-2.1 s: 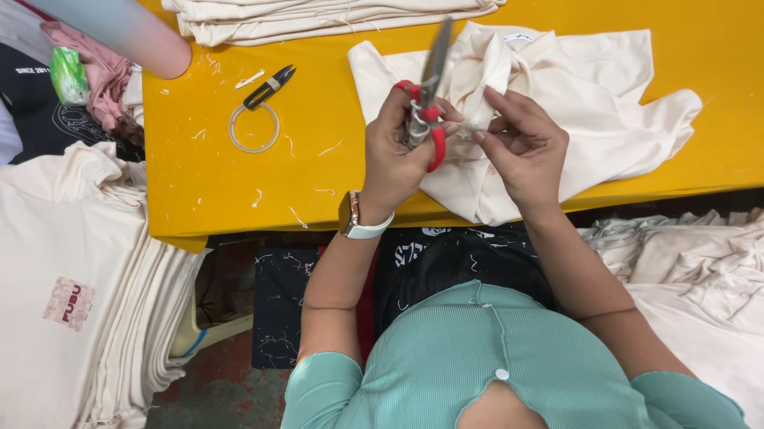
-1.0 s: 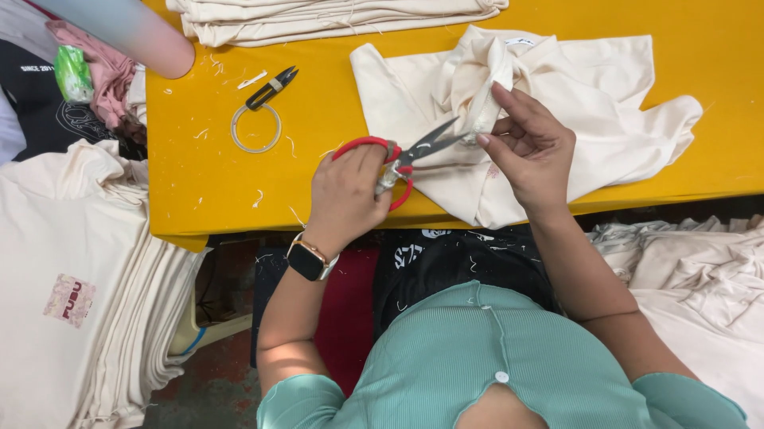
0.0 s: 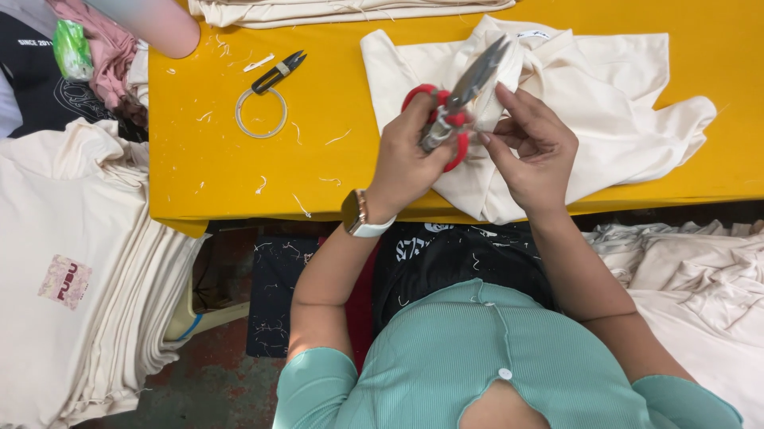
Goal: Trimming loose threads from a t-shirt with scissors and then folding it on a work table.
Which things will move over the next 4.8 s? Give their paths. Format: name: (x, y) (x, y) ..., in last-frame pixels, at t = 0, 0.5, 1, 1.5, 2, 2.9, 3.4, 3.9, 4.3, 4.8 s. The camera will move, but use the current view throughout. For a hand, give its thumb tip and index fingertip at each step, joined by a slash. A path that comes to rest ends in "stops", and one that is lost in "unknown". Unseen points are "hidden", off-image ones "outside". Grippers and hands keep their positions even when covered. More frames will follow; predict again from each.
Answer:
red-handled scissors: (451, 108) (477, 99) (462, 101) (449, 104) (445, 112) (429, 146) (429, 147) (457, 162) (462, 164) (468, 159)
left hand: (463, 136)/(454, 112) (476, 128)/(469, 100) (481, 133)/(469, 104) (472, 132)/(460, 110) (478, 142)/(460, 123) (402, 171)/(410, 138) (431, 177)/(421, 161) (437, 197)/(440, 165) (443, 199)/(447, 174) (450, 196)/(452, 172)
right hand: (483, 135)/(507, 91) (485, 136)/(508, 92) (487, 136)/(511, 86) (492, 133)/(513, 81) (498, 133)/(520, 79) (496, 135)/(525, 80) (497, 135)/(531, 78) (502, 139)/(544, 81) (499, 136)/(540, 81) (497, 138)/(534, 86)

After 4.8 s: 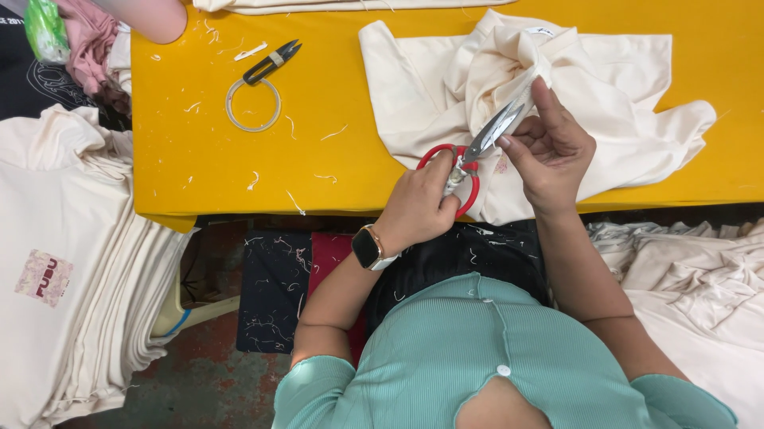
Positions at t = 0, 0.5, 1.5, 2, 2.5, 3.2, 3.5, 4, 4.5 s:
red-handled scissors: (468, 157) (475, 154) (477, 158) (480, 155) stops
left hand: (448, 195)/(451, 171) (455, 197)/(461, 161) (460, 199)/(468, 170) (462, 197)/(471, 167) (464, 192)/(465, 172) (465, 195)/(469, 170) (464, 196)/(464, 172) (463, 200)/(471, 170) (466, 199)/(475, 168)
right hand: (498, 137)/(539, 84) (504, 131)/(540, 83) (511, 130)/(543, 89) (518, 122)/(549, 83) (510, 131)/(542, 82) (515, 128)/(553, 81) (515, 127)/(552, 78) (528, 122)/(556, 85) (530, 126)/(562, 85)

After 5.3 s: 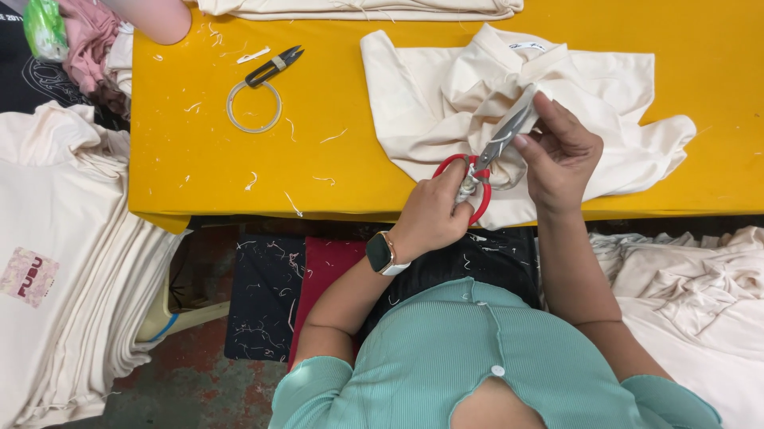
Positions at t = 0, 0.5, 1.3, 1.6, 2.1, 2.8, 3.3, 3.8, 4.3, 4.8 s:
right hand: (517, 137)/(546, 98) (508, 140)/(546, 93) (521, 137)/(552, 99) (528, 127)/(556, 93) (524, 133)/(560, 89) (526, 132)/(557, 94) (533, 128)/(557, 102) (521, 139)/(560, 89) (536, 127)/(558, 97) (524, 131)/(567, 81)

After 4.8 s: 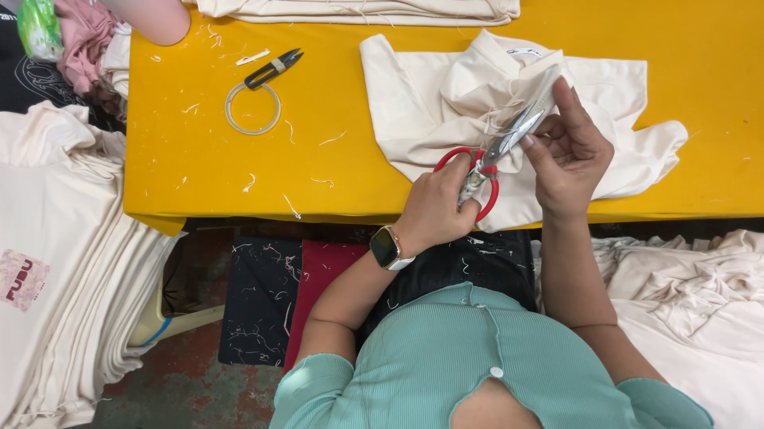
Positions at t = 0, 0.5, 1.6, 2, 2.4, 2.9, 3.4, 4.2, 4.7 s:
right hand: (522, 134)/(564, 85) (520, 132)/(564, 81) (517, 137)/(558, 87) (525, 136)/(558, 98) (521, 137)/(558, 96) (513, 142)/(553, 95) (522, 137)/(550, 104) (510, 146)/(552, 97) (507, 152)/(548, 102)

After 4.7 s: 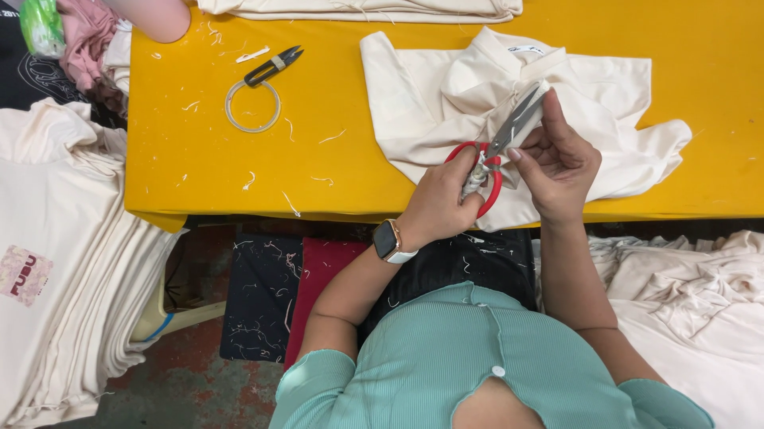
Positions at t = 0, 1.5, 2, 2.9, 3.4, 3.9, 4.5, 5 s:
red-handled scissors: (491, 153) (488, 163) (491, 159) (486, 155) (487, 147) (485, 145) (468, 89) (450, 155)
left hand: (474, 196)/(479, 171) (470, 207)/(481, 181) (473, 202)/(477, 177) (471, 196)/(476, 173) (471, 189)/(472, 160) (467, 185)/(471, 152) (482, 118)/(481, 89) (438, 196)/(436, 160)
right hand: (509, 151)/(550, 101) (529, 141)/(558, 101) (516, 145)/(557, 91) (510, 151)/(553, 96) (503, 154)/(546, 99) (501, 148)/(541, 97) (495, 155)/(533, 102) (497, 162)/(546, 101)

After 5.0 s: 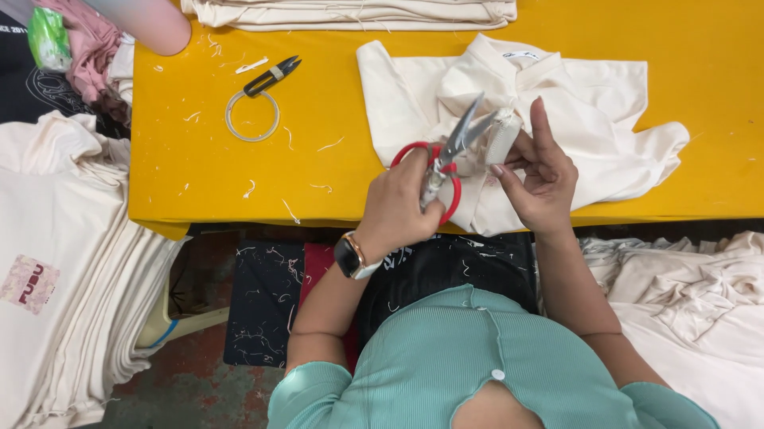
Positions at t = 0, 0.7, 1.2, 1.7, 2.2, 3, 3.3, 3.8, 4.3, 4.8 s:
red-handled scissors: (445, 160) (466, 165) (467, 176) (471, 173) (473, 172) (461, 65) (437, 92) (468, 119) (437, 123) (456, 139)
left hand: (435, 200)/(432, 164) (444, 210)/(451, 173) (449, 217)/(455, 185) (458, 218)/(458, 180) (459, 214)/(467, 182) (481, 101)/(474, 68) (462, 119)/(457, 93) (478, 142)/(472, 132) (479, 143)/(460, 128) (476, 153)/(466, 145)
right hand: (492, 166)/(539, 105) (504, 158)/(528, 116) (505, 149)/(523, 127) (503, 148)/(527, 110) (502, 149)/(528, 109) (498, 158)/(521, 109) (503, 158)/(520, 110) (503, 158)/(517, 122) (504, 157)/(516, 128) (500, 155)/(510, 129)

